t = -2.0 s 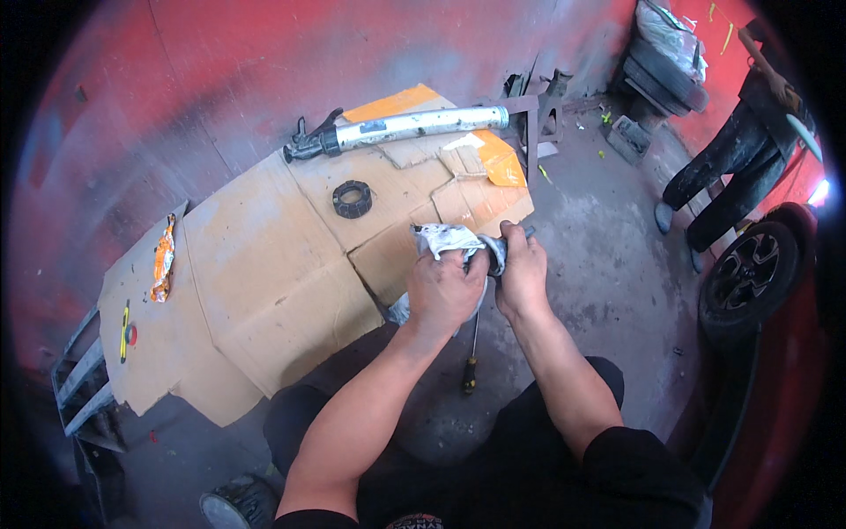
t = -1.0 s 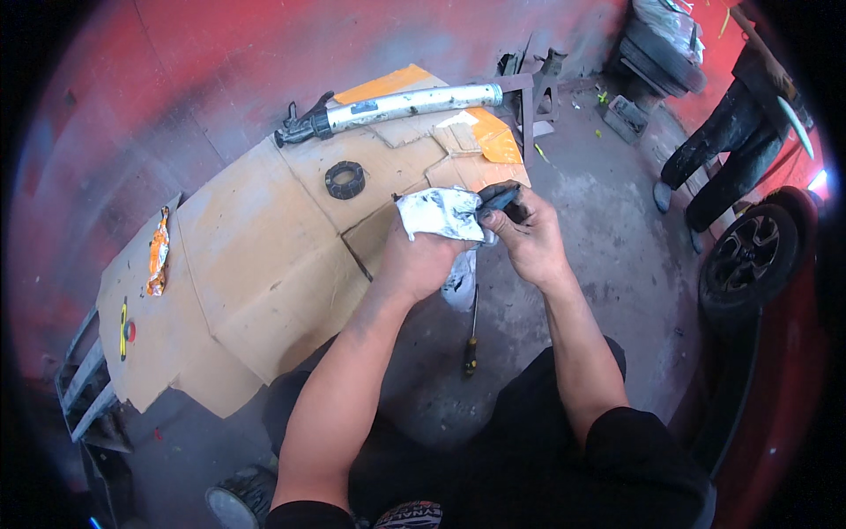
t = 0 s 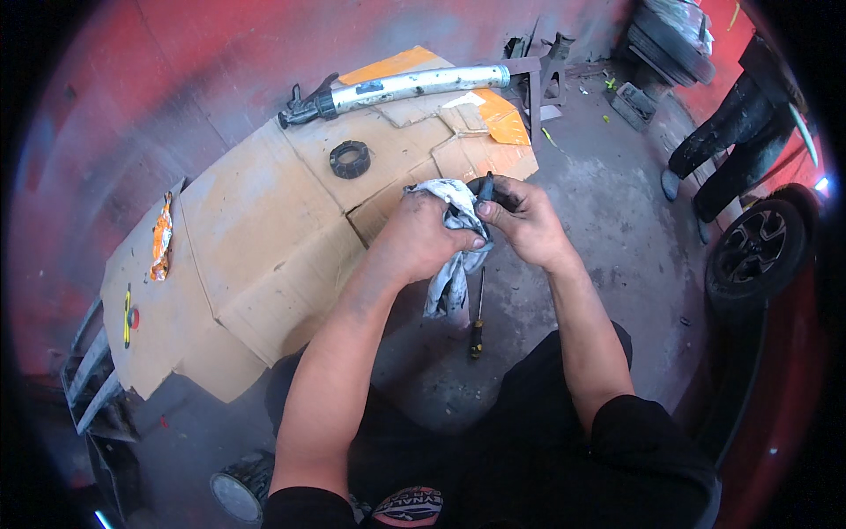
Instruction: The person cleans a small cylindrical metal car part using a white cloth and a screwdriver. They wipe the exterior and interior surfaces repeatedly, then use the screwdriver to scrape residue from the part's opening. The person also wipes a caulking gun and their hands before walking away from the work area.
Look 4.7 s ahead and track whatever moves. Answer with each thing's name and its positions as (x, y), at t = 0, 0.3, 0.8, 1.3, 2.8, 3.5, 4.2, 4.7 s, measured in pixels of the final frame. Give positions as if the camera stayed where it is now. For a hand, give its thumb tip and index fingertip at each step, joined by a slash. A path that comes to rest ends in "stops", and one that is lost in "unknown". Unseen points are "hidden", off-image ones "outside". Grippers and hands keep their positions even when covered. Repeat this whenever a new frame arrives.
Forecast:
stained white cloth: (457, 251) (447, 259) (454, 255) (436, 245) (453, 233) (454, 232) (483, 244) (472, 265)
dark conical nozzle with flange: (485, 204) (482, 217) (489, 213) (498, 210) (516, 206) (526, 202) (510, 207) (527, 211)
left hand: (477, 243)/(465, 212) (468, 242)/(459, 213) (477, 240)/(459, 212) (450, 224)/(442, 196) (430, 226)/(422, 221) (435, 188)/(430, 173) (495, 219)/(496, 205) (478, 196)/(469, 210)
right hand: (473, 207)/(469, 197) (476, 208)/(468, 202) (487, 205)/(474, 196) (511, 192)/(481, 175) (490, 197)/(488, 199) (564, 153)/(497, 168) (481, 212)/(532, 141) (454, 242)/(520, 150)

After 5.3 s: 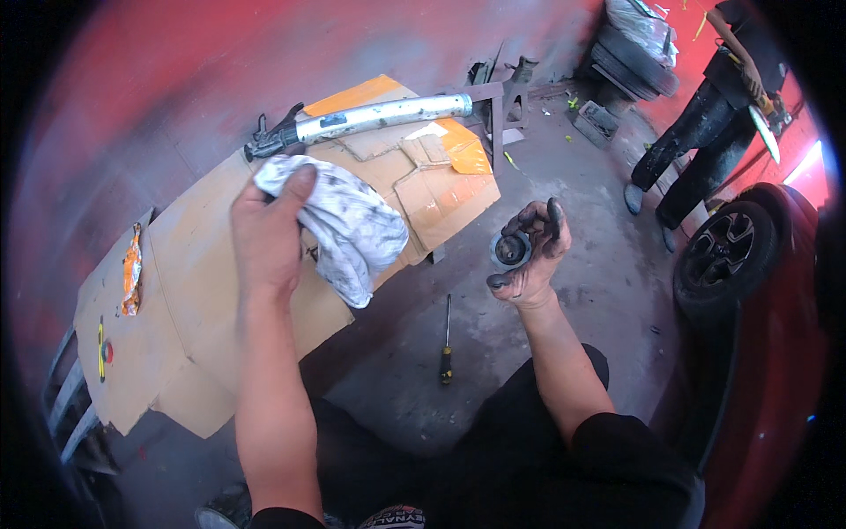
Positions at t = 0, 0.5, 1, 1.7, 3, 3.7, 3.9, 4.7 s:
stained white cloth: (344, 222) (145, 227) (226, 232) (215, 248) (224, 236) (302, 246) (431, 313) (475, 281)
dark conical nozzle with flange: (510, 249) (501, 245) (508, 218) (517, 211) (493, 220) (480, 234) (475, 248) (532, 243)
left hand: (300, 164)/(298, 160) (112, 208)/(103, 209) (232, 233)/(207, 208) (422, 297)/(414, 286) (184, 232)/(166, 222) (280, 209)/(270, 178) (405, 247)/(394, 220) (463, 248)/(450, 239)
right hand: (481, 291)/(556, 201) (468, 270)/(540, 206) (527, 188)/(499, 186) (543, 180)/(502, 179) (510, 178)/(494, 185) (462, 204)/(447, 205) (431, 276)/(422, 246) (499, 249)/(498, 240)

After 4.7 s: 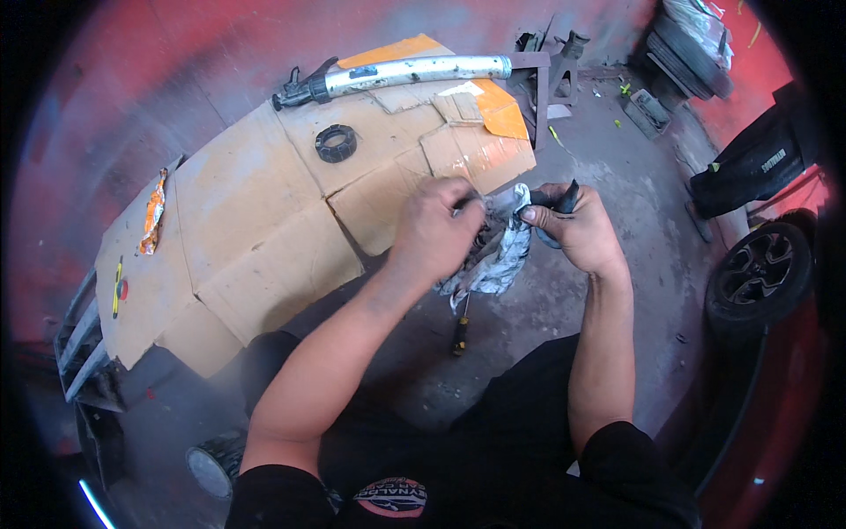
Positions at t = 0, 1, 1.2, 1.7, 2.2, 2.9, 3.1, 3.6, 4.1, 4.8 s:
stained white cloth: (494, 246) (458, 242) (484, 230) (471, 256) (520, 248) (540, 237) (531, 232) (524, 229) (480, 215) (492, 209)
dark conical nozzle with flange: (559, 212) (522, 211) (546, 199) (536, 198) (554, 205) (595, 200) (595, 193) (559, 187) (562, 183) (536, 181)
black and yellow screwdriver: (463, 323) (463, 323) (463, 323) (463, 323) (463, 323) (459, 279) (436, 263) (459, 249) (455, 229) (471, 218)
left hand: (483, 207)/(471, 198) (459, 205)/(455, 196) (463, 215)/(461, 195) (476, 223)/(467, 213) (434, 241)/(421, 233) (448, 296)/(445, 279) (421, 277)/(418, 257) (456, 260)/(448, 257) (460, 242)/(460, 235) (494, 234)/(463, 163)
right hand: (522, 213)/(523, 204) (496, 204)/(497, 187) (510, 195)/(510, 169) (502, 218)/(512, 203) (543, 212)/(550, 203) (592, 211)/(592, 192) (589, 207)/(586, 188) (536, 189)/(542, 180) (533, 170)/(532, 155) (506, 170)/(505, 174)

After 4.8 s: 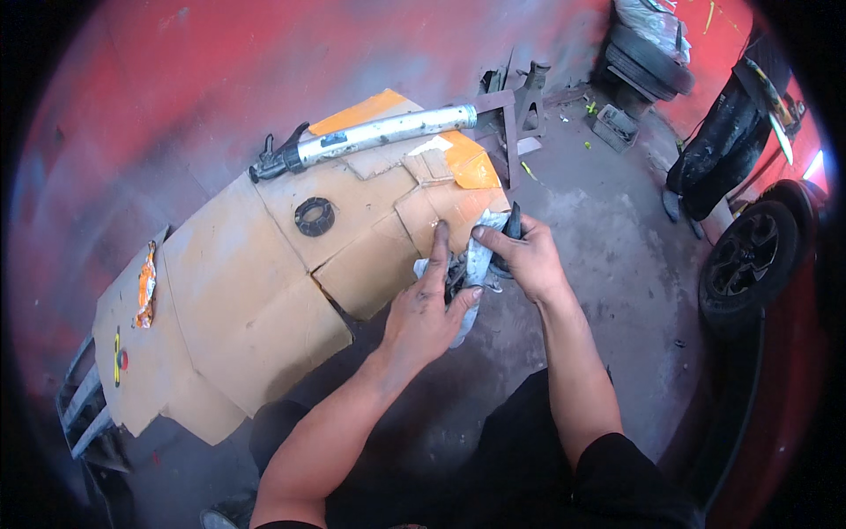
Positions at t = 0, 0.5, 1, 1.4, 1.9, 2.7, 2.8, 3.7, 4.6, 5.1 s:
stained white cloth: (471, 267) (461, 300) (430, 299) (456, 321) (451, 301) (490, 276) (496, 276) (532, 277) (477, 272) (475, 282)
dark conical nozzle with flange: (510, 235) (499, 246) (525, 234) (509, 247) (495, 252) (555, 225) (560, 225) (584, 225) (521, 228) (544, 234)
black and yellow screwdriver: (449, 286) (396, 312) (345, 335) (363, 344) (400, 316) (446, 280) (449, 291) (490, 318) (467, 286) (485, 313)
left hand: (475, 294)/(437, 228) (471, 275)/(468, 223) (420, 276)/(428, 246) (453, 284)/(453, 258) (428, 268)/(429, 252) (428, 318)/(419, 285) (436, 328)/(426, 297) (473, 358)/(461, 342) (455, 320)/(439, 294) (483, 353)/(480, 345)
right hand: (480, 229)/(479, 232) (470, 243)/(473, 237) (541, 202)/(501, 209) (520, 208)/(499, 225) (471, 236)/(467, 242) (528, 209)/(531, 214) (536, 208)/(539, 215) (609, 194)/(576, 203) (522, 195)/(514, 209) (530, 226)/(540, 227)

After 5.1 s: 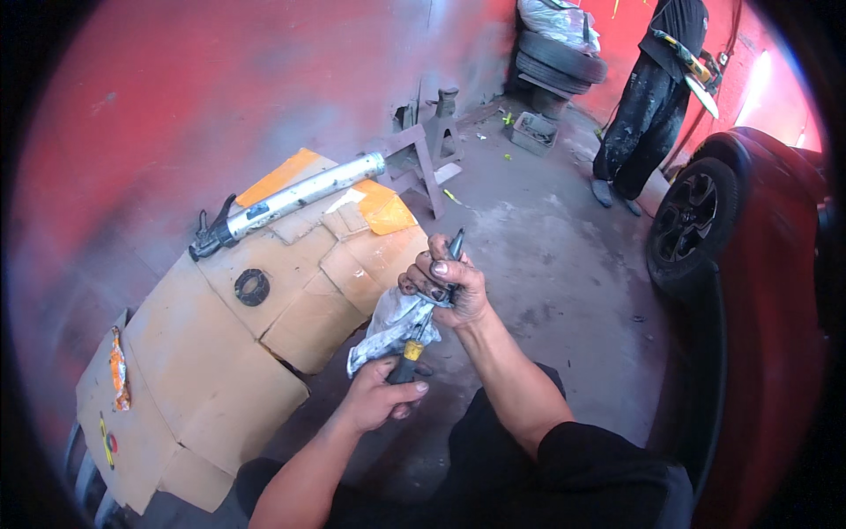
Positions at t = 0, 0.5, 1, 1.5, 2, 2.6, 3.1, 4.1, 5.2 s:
stained white cloth: (394, 324) (386, 321) (375, 321) (371, 321) (385, 336) (390, 336) (382, 328) (388, 332) (392, 317)
dark conical nozzle with flange: (448, 267) (429, 266) (423, 269) (416, 266) (419, 277) (418, 266) (420, 259) (436, 262) (429, 255)
black and yellow screwdriver: (414, 348) (398, 346) (381, 353) (377, 355) (396, 372) (396, 366) (395, 357) (394, 339) (385, 341)
left hand: (423, 383)/(421, 376) (411, 370)/(398, 356) (388, 360)/(372, 349) (389, 358)/(376, 343) (412, 403)/(420, 396) (412, 362)/(403, 345) (393, 353)/(394, 349) (396, 344)/(392, 340) (386, 356)/(371, 340)
right hand: (432, 264)/(444, 261) (410, 256)/(421, 256) (393, 261)/(404, 256) (391, 261)/(400, 248) (394, 273)/(408, 265) (386, 268)/(403, 263) (393, 260)/(405, 251) (402, 248)/(413, 256) (408, 232)/(416, 244)

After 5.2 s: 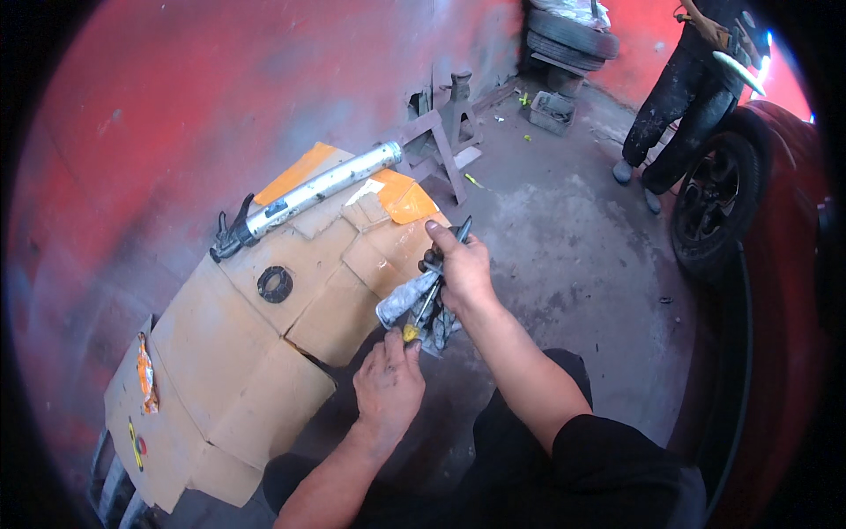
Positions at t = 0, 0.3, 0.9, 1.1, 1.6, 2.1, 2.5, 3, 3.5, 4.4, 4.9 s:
stained white cloth: (418, 307) (416, 314) (436, 297) (438, 298) (423, 307) (423, 310) (423, 310) (428, 321) (425, 317) (437, 323) (420, 319)
dark conical nozzle with flange: (453, 243) (443, 264) (460, 254) (462, 252) (451, 258) (456, 252) (457, 245) (446, 244) (451, 244) (452, 243) (449, 261)
black and yellow screwdriver: (411, 332) (410, 339) (407, 349) (410, 352) (408, 345) (417, 337) (405, 333) (392, 344) (400, 343) (397, 334) (410, 344)
left hand: (413, 346)/(397, 331) (413, 363)/(393, 337) (411, 376)/(390, 351) (413, 376)/(393, 349) (410, 364)/(395, 341) (414, 345)/(418, 344) (400, 340)/(393, 326) (383, 334)/(396, 348) (403, 342)/(396, 338) (408, 340)/(388, 333) (408, 343)/(412, 358)
right hand: (430, 221)/(439, 232) (435, 222)/(439, 241) (461, 216)/(451, 230) (465, 217)/(454, 231) (433, 238)/(440, 241) (439, 245)/(449, 244) (426, 242)/(433, 237) (408, 261)/(426, 263) (419, 250)/(426, 245) (416, 245)/(423, 239) (430, 242)/(434, 238)

